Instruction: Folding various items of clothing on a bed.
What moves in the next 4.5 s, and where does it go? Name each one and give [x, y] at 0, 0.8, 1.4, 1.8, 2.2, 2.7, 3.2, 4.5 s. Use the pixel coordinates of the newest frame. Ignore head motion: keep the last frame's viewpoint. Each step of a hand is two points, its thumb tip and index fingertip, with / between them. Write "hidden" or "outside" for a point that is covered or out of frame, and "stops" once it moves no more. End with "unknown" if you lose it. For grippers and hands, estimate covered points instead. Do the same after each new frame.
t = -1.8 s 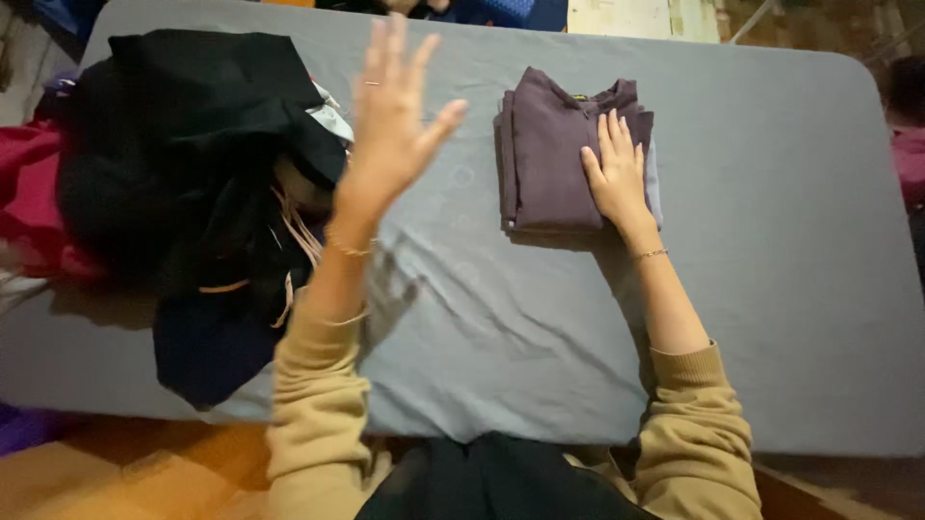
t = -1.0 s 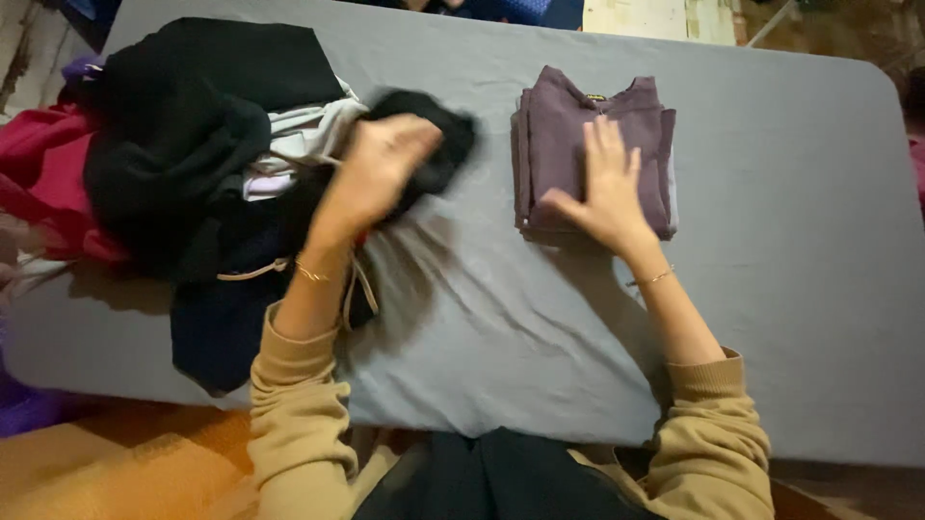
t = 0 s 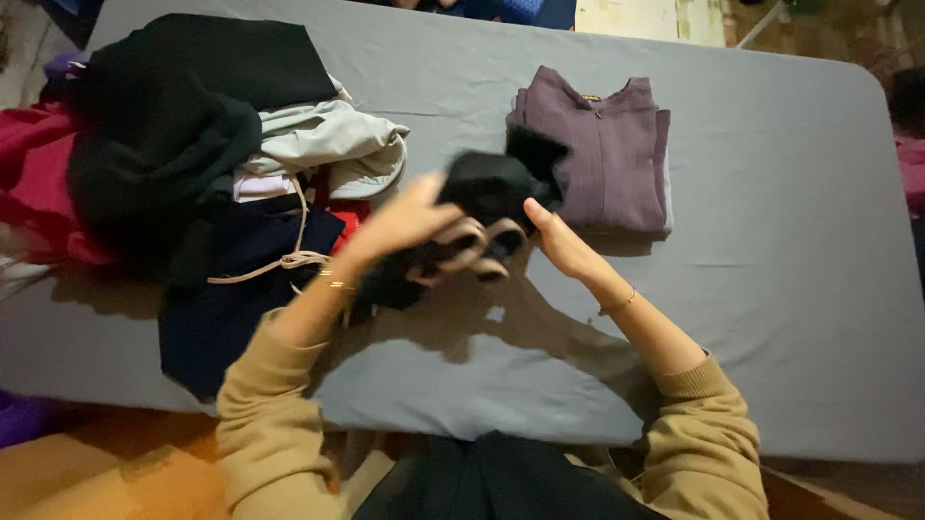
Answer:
red child's zip jacket with print: [347, 221] [356, 233] [339, 251] [366, 264] [393, 261] [379, 249] [457, 268] [669, 304]
black garment with pale pink trim: [470, 217] [239, 204] [187, 206] [171, 221] [211, 215] [152, 185] [112, 191] [200, 185]
light grey garment: [330, 142] [330, 142] [330, 142] [330, 142] [353, 148] [310, 119] [265, 109] [346, 161]
large plain black garment: [188, 94] [188, 94] [206, 76] [211, 77] [227, 76] [177, 51] [78, 62] [226, 68]
left hand: [457, 211]/[458, 180] [372, 250]/[343, 154] [243, 175]/[243, 136] [289, 157]/[250, 120] [360, 191]/[322, 111] [252, 103]/[258, 86] [184, 87]/[180, 62] [560, 257]/[542, 262]
right hand: [526, 202]/[501, 203] [365, 231]/[356, 210] [402, 234]/[397, 229] [429, 247]/[415, 246] [398, 250]/[404, 218] [395, 249]/[391, 223] [606, 307]/[566, 268] [919, 354]/[880, 345]

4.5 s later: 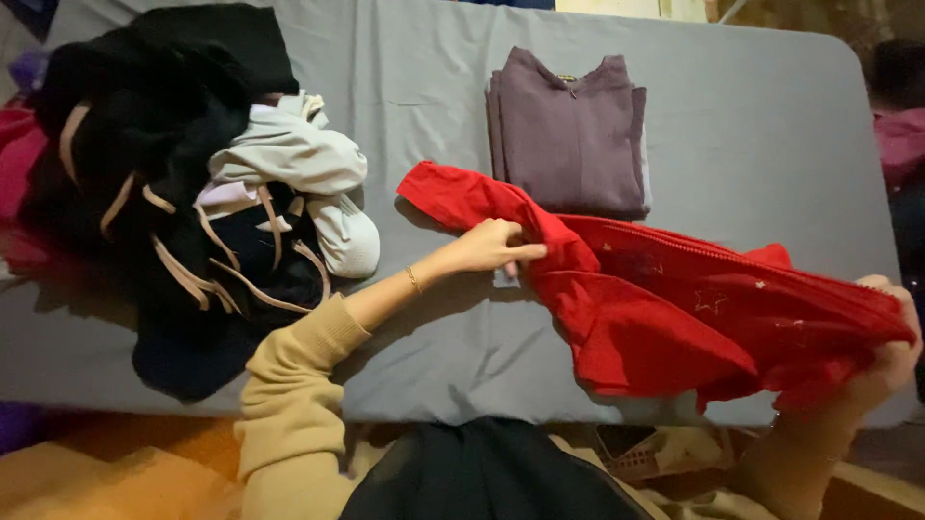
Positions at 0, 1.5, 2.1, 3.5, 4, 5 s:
red child's zip jacket with print: [650, 296] [525, 85] [484, 299] [466, 293] stops
left hand: [542, 250]/[524, 256] [323, 162]/[312, 122] [394, 254]/[390, 216] [456, 168]/[465, 159] [444, 148]/[451, 143] [398, 308]/[400, 295]
right hand: [895, 339]/[857, 332] [864, 252]/[847, 233] [613, 324]/[605, 282] [514, 183]/[476, 179] [480, 216]/[481, 194] [497, 194]/[493, 177]

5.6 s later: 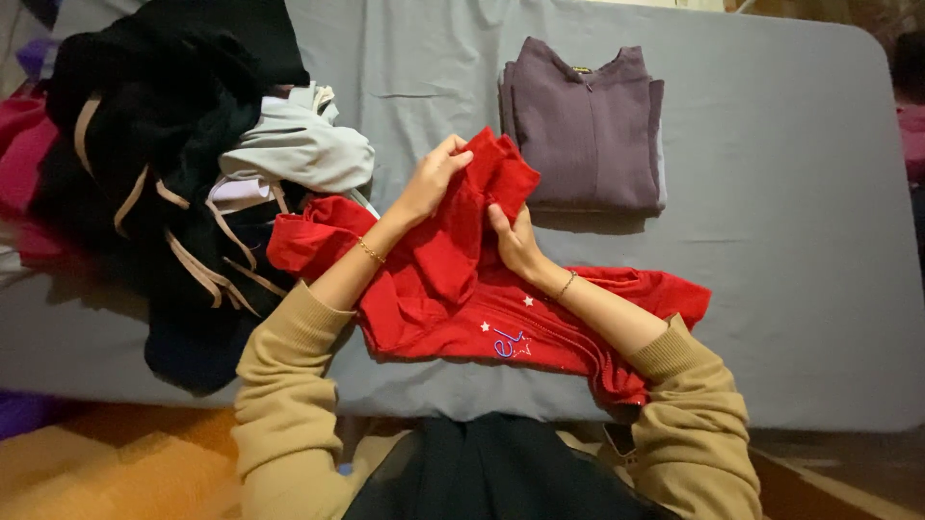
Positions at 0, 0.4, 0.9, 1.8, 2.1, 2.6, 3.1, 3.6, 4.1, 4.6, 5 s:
red child's zip jacket with print: [477, 292] [477, 293] [477, 293] [477, 292] [478, 294] [469, 287] [466, 288] [458, 283] [453, 292] [459, 291] [465, 287]
left hand: [465, 153]/[470, 159] [469, 159]/[480, 147] [464, 149]/[459, 145] [501, 200]/[483, 128] [486, 176]/[480, 133] [435, 100]/[415, 61] [438, 89]/[422, 61] [298, 38]/[283, 17] [338, 54]/[317, 49] [334, 55]/[313, 49] [330, 57]/[312, 48]
right hand: [491, 208]/[490, 183] [506, 188]/[510, 164] [493, 194]/[527, 163] [497, 189]/[496, 181] [497, 168]/[498, 160] [367, 442]/[384, 419] [454, 400]/[465, 383] [541, 339]/[530, 300] [578, 282]/[577, 249] [607, 344]/[603, 313] [607, 375]/[602, 354]

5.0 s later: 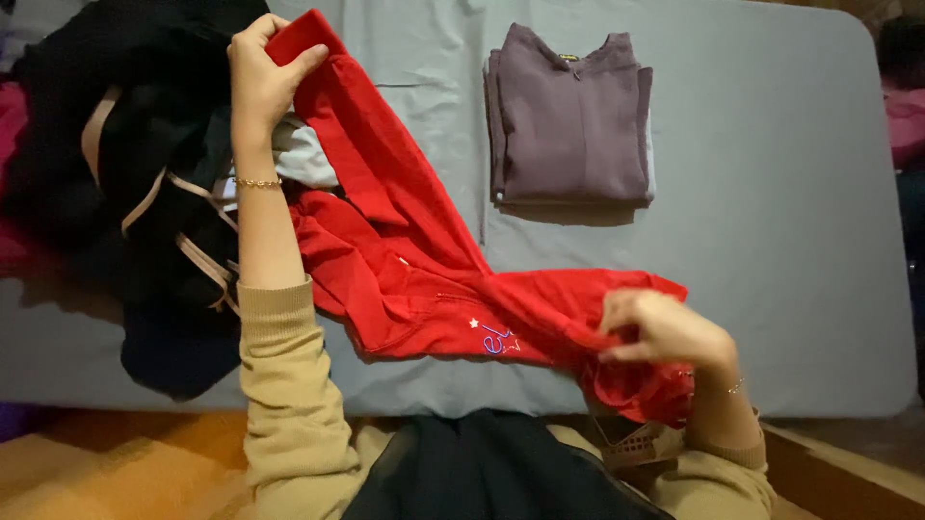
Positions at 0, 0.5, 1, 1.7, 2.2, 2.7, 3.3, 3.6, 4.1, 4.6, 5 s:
red child's zip jacket with print: [465, 286] [463, 290] [466, 287] [471, 246] [479, 151] [473, 35] [452, 242] [453, 252] stops
left hand: [321, 47]/[302, 37] [321, 47]/[303, 41] [315, 89]/[314, 62] outside/[8, 120] unknown
right hand: [607, 372]/[602, 351] [617, 317]/[632, 290] [640, 316]/[661, 304] [724, 279]/[734, 279] [780, 90]/[795, 87] [746, 180]/[751, 176] [641, 326]/[629, 307] [655, 350]/[654, 338] [637, 363]/[637, 297] [662, 264]/[671, 260] [566, 249]/[572, 221]

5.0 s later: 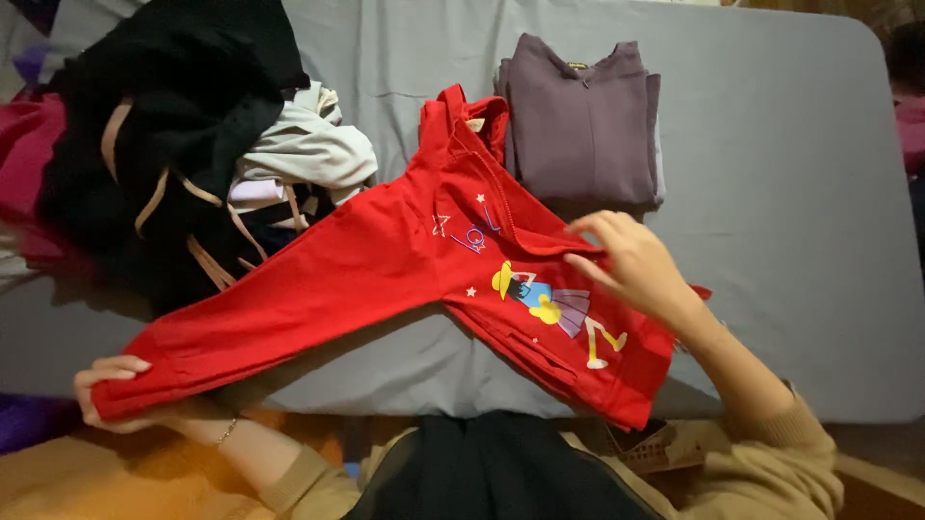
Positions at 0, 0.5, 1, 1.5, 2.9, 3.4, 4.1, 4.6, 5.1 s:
red child's zip jacket with print: [465, 263] [471, 266] [473, 265] [471, 264] [473, 256] [467, 253] [468, 259] [469, 261] [497, 261]
left hand: [109, 412]/[130, 380] [120, 417]/[130, 394] [106, 431]/[135, 418] [109, 441]/[137, 428] [213, 398]/[202, 393] unknown
right hand: [572, 255]/[578, 227] [490, 180]/[486, 172] [426, 173]/[414, 165] [404, 179]/[400, 169] [514, 298]/[532, 277] [579, 384]/[599, 367] [594, 392]/[594, 372] [587, 395]/[589, 367] [587, 338]/[569, 323]

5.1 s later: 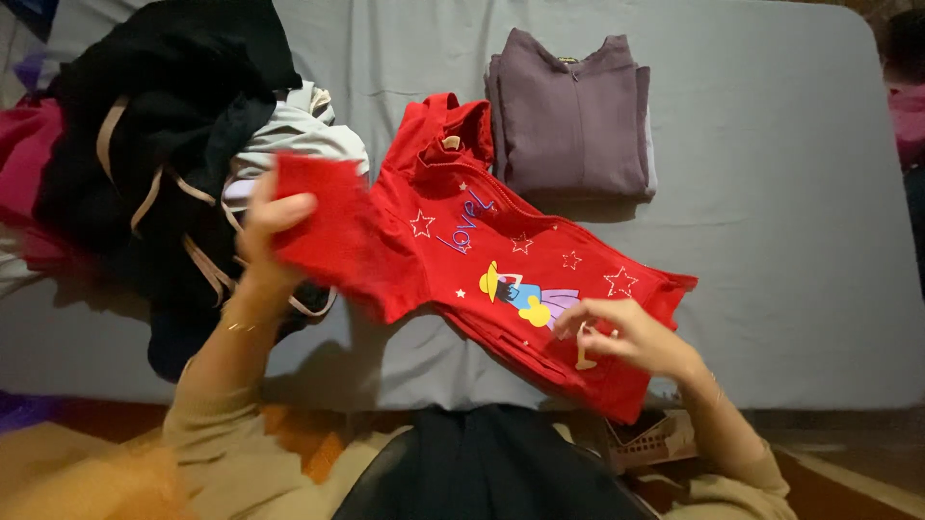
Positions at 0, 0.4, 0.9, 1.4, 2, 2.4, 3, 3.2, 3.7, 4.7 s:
red child's zip jacket with print: [484, 264] [508, 265] [510, 263] [508, 263] [510, 266] stops
left hand: [296, 204]/[324, 177] [520, 254]/[541, 223] [437, 230]/[437, 206] [428, 225]/[422, 199] [405, 225]/[392, 206] [410, 224]/[403, 194] [461, 301]/[482, 253] [453, 283]/[478, 249] [449, 283]/[476, 256] [438, 287]/[461, 271]
right hand: [577, 340]/[560, 325] [637, 222]/[559, 233] [588, 236]/[554, 254] [583, 247]/[561, 268] [614, 256]/[591, 271] [622, 249]/[608, 263] [650, 232]/[630, 209] [657, 229]/[634, 204] [663, 219]/[665, 197] [650, 304]/[644, 294]

